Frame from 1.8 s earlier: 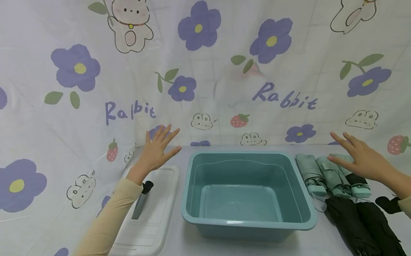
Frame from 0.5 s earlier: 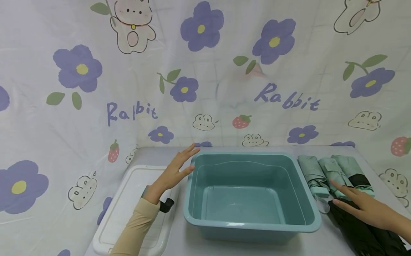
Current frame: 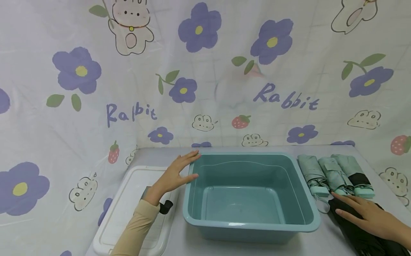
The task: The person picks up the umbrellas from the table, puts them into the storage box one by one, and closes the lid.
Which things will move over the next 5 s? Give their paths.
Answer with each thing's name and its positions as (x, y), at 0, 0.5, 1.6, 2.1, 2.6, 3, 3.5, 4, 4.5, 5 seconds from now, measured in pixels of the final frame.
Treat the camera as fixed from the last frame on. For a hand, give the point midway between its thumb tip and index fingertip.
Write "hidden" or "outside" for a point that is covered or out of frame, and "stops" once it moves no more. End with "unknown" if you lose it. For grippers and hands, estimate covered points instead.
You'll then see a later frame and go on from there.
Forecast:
black folded umbrella: (353, 230) (353, 230) (353, 229) (350, 222) (346, 214) (343, 206) (338, 198) (335, 190) (330, 183) (320, 177)
right hand: (324, 193) (321, 204) (324, 205) (323, 196) (320, 188) (318, 181) (315, 174) (313, 167) (310, 160) (300, 154)

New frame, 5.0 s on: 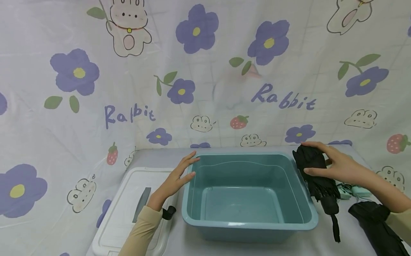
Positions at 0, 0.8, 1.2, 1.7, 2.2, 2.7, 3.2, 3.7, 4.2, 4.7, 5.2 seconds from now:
black folded umbrella: (317, 176) (298, 172) (290, 171) (278, 168) (268, 171) (260, 174) (250, 181) (241, 187) (234, 189) (226, 192) (217, 196)
right hand: (298, 154) (280, 151) (273, 152) (262, 150) (253, 152) (245, 156) (238, 162) (231, 166) (223, 168) (217, 172) (211, 175)

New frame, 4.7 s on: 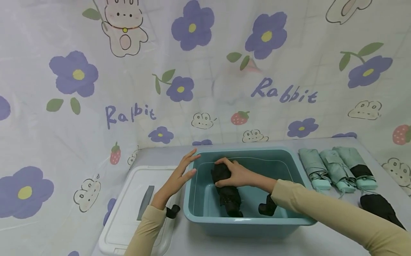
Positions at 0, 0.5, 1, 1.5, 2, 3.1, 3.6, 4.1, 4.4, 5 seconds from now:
black folded umbrella: (227, 188) (218, 192) (215, 196) (213, 198) stops
right hand: (218, 169) (213, 172) (210, 176) (209, 179) (209, 180) (209, 179) (211, 171) (216, 168) (217, 167) (220, 163)

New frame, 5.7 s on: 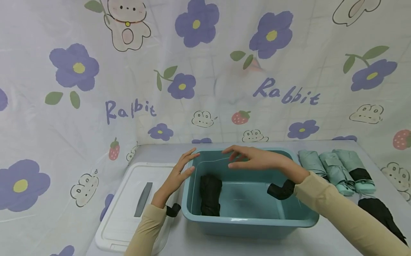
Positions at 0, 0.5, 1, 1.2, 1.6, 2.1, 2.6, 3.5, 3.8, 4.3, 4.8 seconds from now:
right hand: (228, 157) (232, 153) (242, 149) (245, 148) (251, 147) (259, 144) (268, 142) (284, 145) (290, 147) (297, 150) (304, 155)

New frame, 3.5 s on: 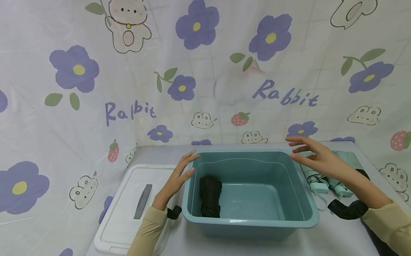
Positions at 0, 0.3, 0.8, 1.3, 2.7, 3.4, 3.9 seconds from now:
right hand: (284, 146) (290, 148) (297, 151) (303, 156) (324, 175) (336, 186) (345, 192)

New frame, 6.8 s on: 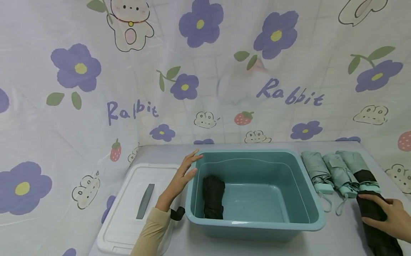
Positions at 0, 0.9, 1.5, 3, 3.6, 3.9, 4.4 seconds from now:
black folded umbrella: (378, 223) (365, 209) (358, 200) (342, 181) (334, 172) (329, 168) (323, 165)
right hand: (351, 199) (339, 184) (333, 178) (323, 159) (318, 150) (315, 147) (309, 145)

